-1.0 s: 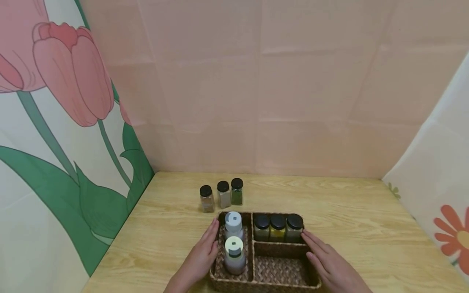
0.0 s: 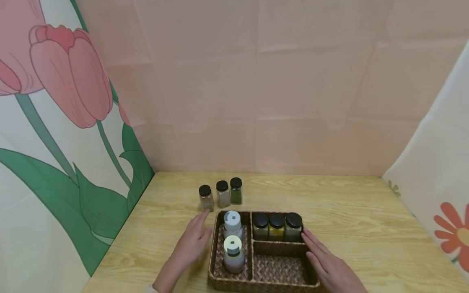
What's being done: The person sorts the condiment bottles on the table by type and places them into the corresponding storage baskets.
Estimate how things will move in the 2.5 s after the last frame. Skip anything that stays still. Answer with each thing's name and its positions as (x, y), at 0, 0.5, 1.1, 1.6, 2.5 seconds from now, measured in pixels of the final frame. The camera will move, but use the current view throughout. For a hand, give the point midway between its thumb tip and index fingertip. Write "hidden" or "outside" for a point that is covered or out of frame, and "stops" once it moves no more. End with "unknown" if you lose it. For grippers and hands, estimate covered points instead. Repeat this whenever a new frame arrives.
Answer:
left hand: (223, 217) (212, 201) (214, 192) (217, 192) (221, 194)

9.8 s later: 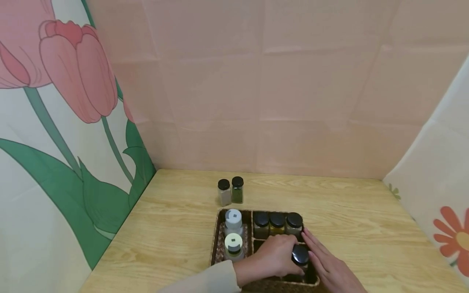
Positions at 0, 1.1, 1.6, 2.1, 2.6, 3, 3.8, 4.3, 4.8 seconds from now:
left hand: (315, 261) (317, 261) (317, 263) (317, 263) (317, 263) (314, 254) (296, 226) (277, 207) (260, 193)

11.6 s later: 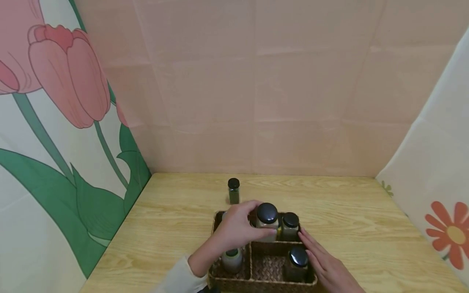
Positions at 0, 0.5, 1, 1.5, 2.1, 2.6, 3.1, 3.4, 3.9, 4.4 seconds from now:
black-lidded jar of white seasoning: hidden (274, 235) (276, 243) (277, 250) (278, 255) (278, 259) (279, 260) stops

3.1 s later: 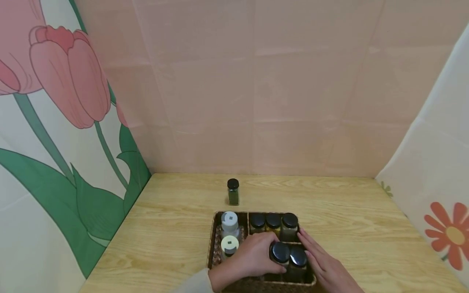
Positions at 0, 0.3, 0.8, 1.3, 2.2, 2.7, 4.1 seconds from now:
left hand: (296, 259) (295, 260) (295, 261) (294, 262) (297, 256) (291, 237) (250, 194)

